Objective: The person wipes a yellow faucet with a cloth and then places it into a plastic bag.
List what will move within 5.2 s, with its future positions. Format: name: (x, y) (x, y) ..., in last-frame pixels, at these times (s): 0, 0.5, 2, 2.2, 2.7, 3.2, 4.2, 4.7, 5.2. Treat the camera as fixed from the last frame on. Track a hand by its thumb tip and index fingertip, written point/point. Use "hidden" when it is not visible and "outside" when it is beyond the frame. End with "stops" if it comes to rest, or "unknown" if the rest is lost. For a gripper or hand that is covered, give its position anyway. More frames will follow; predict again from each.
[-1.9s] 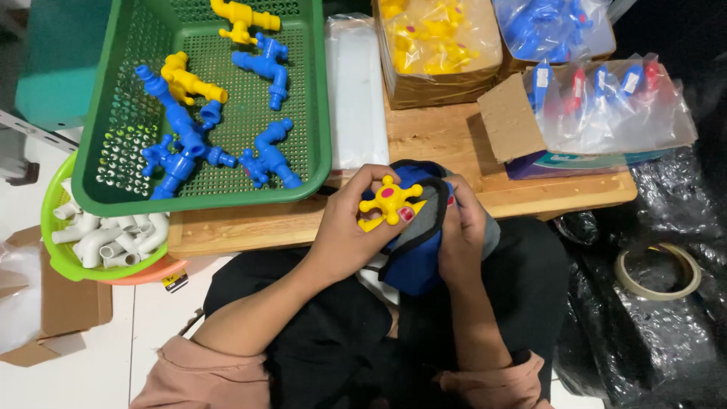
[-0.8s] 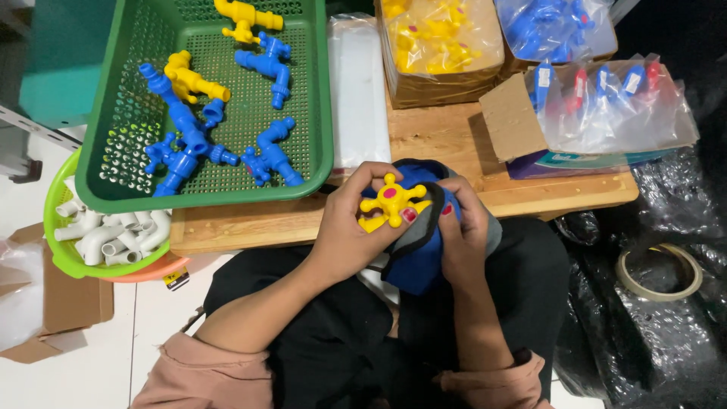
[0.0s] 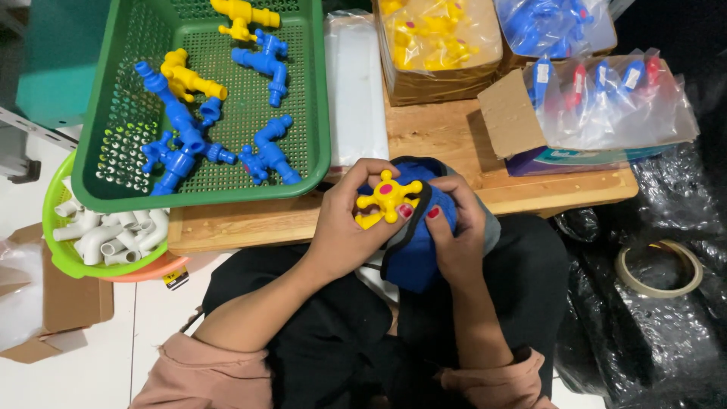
yellow plastic faucet: (390, 203) (385, 202) (386, 204) (386, 205) (383, 202) (389, 203) (390, 178) (382, 168) (378, 173)
left hand: (409, 207)/(396, 176) (401, 206)/(391, 173) (402, 210)/(390, 177) (402, 209)/(390, 177) (401, 209)/(391, 177) (402, 205)/(389, 175) (400, 173)/(392, 163) (395, 166)/(389, 161) (390, 170)/(390, 157)
right hand: (433, 204)/(427, 192) (419, 213)/(419, 195) (445, 200)/(414, 193) (446, 201)/(414, 194) (414, 218)/(412, 194) (438, 200)/(417, 194) (440, 161)/(429, 167) (413, 171)/(411, 168) (410, 171)/(409, 171)

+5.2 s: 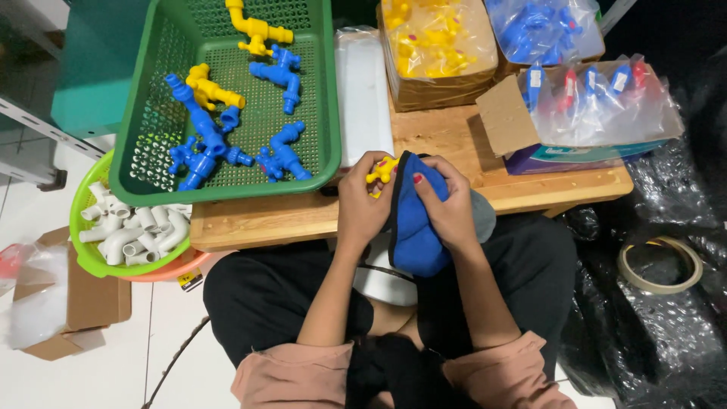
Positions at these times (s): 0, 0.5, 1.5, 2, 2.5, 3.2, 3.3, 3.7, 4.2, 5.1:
yellow plastic faucet: (383, 173) (386, 174) (385, 175) (382, 176) (376, 178) (390, 188) (386, 187) (388, 188) (386, 190) (387, 182)
left hand: (394, 170)/(394, 158) (398, 173)/(396, 159) (399, 170)/(389, 162) (395, 179)/(388, 167) (385, 181)/(384, 162) (399, 184)/(388, 166) (396, 180)/(386, 165) (402, 184)/(390, 170) (402, 187)/(391, 174) (379, 170)/(376, 155)
right hand: (412, 170)/(411, 170) (431, 165)/(431, 179) (413, 180)/(418, 169) (424, 165)/(415, 186) (404, 170)/(411, 182) (431, 183)/(418, 175) (420, 200)/(418, 180) (430, 178)/(419, 193) (423, 181)/(424, 197) (427, 194)/(430, 172)

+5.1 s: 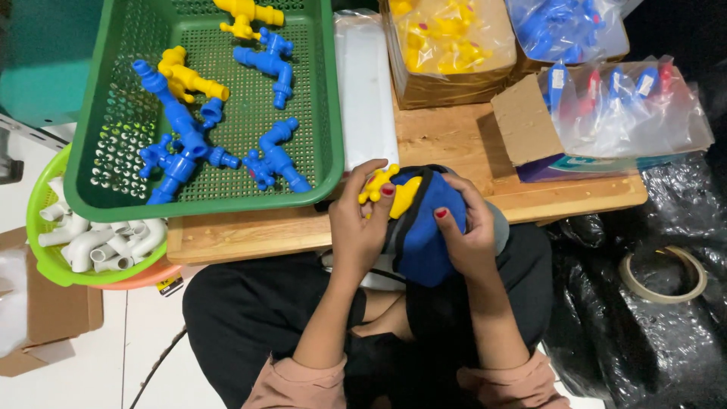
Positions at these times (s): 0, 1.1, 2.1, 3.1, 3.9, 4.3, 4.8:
left hand: (387, 182)/(382, 161) (381, 182)/(375, 165) (382, 183)/(380, 169) (404, 204)/(402, 186) (394, 203)/(396, 187) (397, 196)/(384, 177) (397, 208)/(388, 184)
right hand: (438, 206)/(440, 180) (439, 194)/(452, 201) (471, 195)/(458, 213) (417, 213)/(426, 194) (435, 183)/(435, 201) (472, 186)/(468, 165) (473, 191)/(465, 173)

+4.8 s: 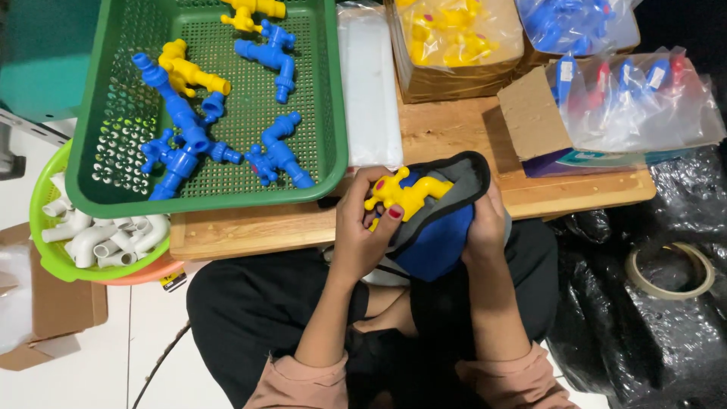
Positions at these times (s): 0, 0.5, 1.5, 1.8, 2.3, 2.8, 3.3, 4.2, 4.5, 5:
yellow plastic faucet: (406, 197) (408, 188) (398, 174) (401, 173) (402, 177) (404, 194) (399, 191) (405, 191) (412, 203) (402, 194)
left hand: (400, 204)/(390, 179) (398, 200)/(387, 175) (401, 193)/(374, 188) (415, 223)/(378, 188) (388, 218)/(382, 188) (412, 224)/(405, 177) (419, 204)/(412, 193) (427, 206)/(410, 180) (430, 213)/(415, 186) (421, 204)/(413, 180)
right hand: (477, 186)/(469, 168) (479, 179)/(465, 173) (485, 180)/(481, 160) (487, 183)/(476, 166) (499, 192)/(495, 207) (452, 195)/(465, 180) (466, 176)/(443, 190) (467, 193)/(456, 176) (466, 172)/(453, 187) (465, 193)/(457, 187)

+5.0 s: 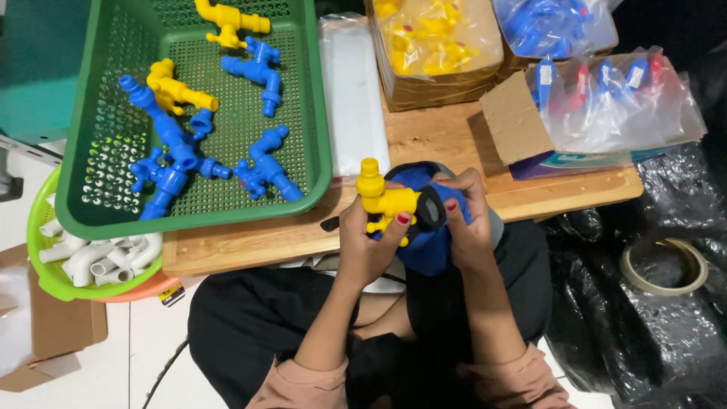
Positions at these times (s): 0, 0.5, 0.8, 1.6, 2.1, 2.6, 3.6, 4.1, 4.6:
yellow plastic faucet: (387, 202) (398, 215) (388, 202) (391, 206) (396, 205) (383, 194) (403, 214) (399, 202) (398, 198)
blue and gray cloth: (432, 227) (436, 222) (430, 221) (434, 222) (442, 223) (431, 217) (436, 234) (444, 212) (445, 222)
left hand: (406, 212)/(398, 188) (412, 227)/(403, 200) (402, 213)/(398, 198) (405, 218)/(405, 195) (412, 216)/(408, 189) (391, 202)/(391, 193) (423, 227)/(419, 201) (407, 199)/(405, 223) (395, 193)/(405, 213)
right hand: (450, 199)/(444, 192) (452, 166)/(436, 169) (444, 218)/(428, 216) (421, 224)/(420, 201) (418, 229)/(435, 188) (410, 228)/(428, 202) (452, 192)/(455, 214) (418, 223)/(435, 226) (423, 219)/(438, 193)

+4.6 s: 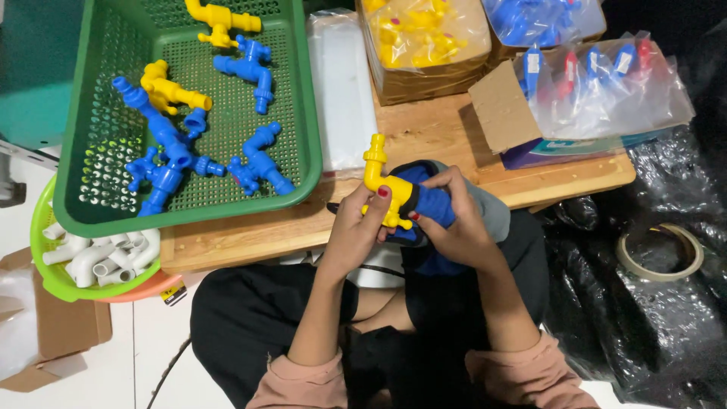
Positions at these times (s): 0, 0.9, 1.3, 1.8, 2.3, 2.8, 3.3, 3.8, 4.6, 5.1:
yellow plastic faucet: (389, 190) (406, 213) (402, 210) (392, 189) (378, 178) (398, 161) (391, 141) (397, 146) (394, 155) (402, 160)
blue and gray cloth: (437, 212) (454, 214) (447, 218) (443, 219) (434, 194) (425, 199) (411, 209) (416, 209) stops
left hand: (385, 184)/(396, 204) (390, 211)/(398, 194) (396, 229)/(385, 203) (376, 204)/(376, 188) (353, 209)/(359, 188) (374, 176)/(378, 163) (373, 184)/(384, 165) (391, 181)/(383, 165) (386, 192)/(380, 176) (394, 193)/(385, 175)
right hand: (416, 210)/(429, 184) (488, 178)/(476, 152) (495, 179)/(461, 169) (487, 173)/(461, 167) (490, 133)/(454, 132) (486, 144)/(436, 119) (398, 175)/(419, 143) (395, 179)/(407, 149) (391, 186)/(394, 158) (396, 170)/(397, 187)

